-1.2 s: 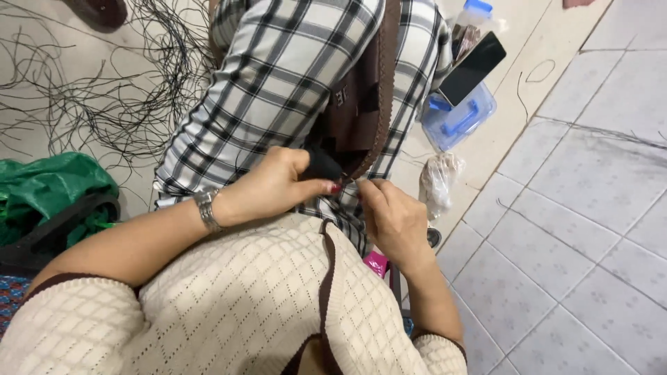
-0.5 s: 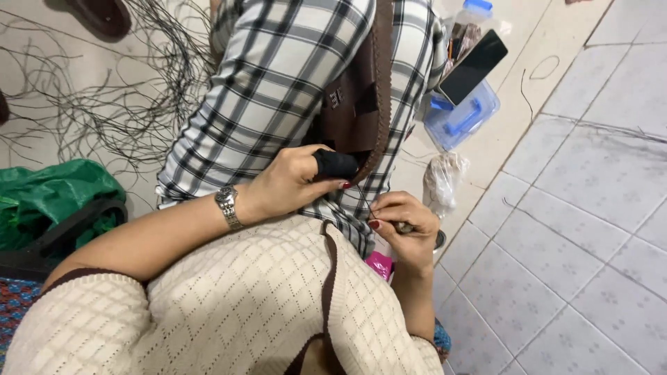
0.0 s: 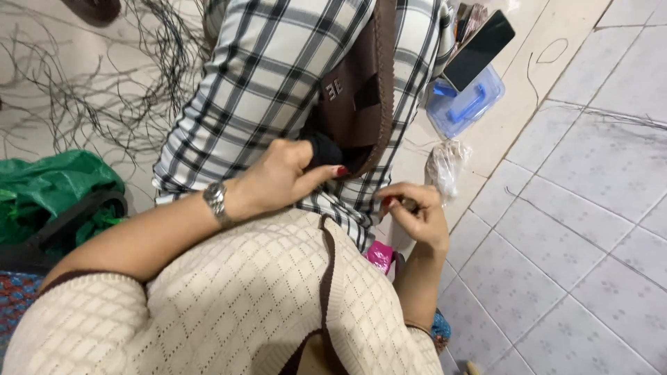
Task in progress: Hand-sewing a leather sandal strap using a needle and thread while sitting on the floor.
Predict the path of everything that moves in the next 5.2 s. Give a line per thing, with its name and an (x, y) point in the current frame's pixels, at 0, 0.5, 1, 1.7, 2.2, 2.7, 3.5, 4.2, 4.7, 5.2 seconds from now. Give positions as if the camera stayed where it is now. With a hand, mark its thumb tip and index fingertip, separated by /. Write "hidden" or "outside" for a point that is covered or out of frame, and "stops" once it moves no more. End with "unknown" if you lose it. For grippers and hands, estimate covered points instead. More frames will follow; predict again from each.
wooden-handled sewing awl: (406, 205) (527, 251) (381, 197) (378, 216) (387, 193) (387, 198) (386, 190) (372, 189) (374, 191) (382, 196)
dark sewing thread: (361, 190) (420, 190) (350, 200) (336, 198) (236, 120) (398, 148) (370, 160) (342, 171) (347, 178) (345, 176)
left hand: (337, 174)/(334, 167) (199, 76)/(184, 82) (322, 212)/(319, 211) (333, 172)/(306, 167) (96, 42)/(71, 55) (343, 170)/(340, 146) (337, 150)/(333, 142) (319, 191)/(328, 186) (327, 190)/(330, 176) (320, 180)/(328, 167)
right hand: (382, 203)/(376, 200) (529, 216)/(541, 225) (358, 189)/(360, 180) (344, 204)/(344, 202) (379, 194)/(364, 168) (384, 211)/(367, 166) (371, 196)/(363, 173) (370, 190)/(362, 175) (375, 189)/(364, 178) (380, 200)/(366, 178)

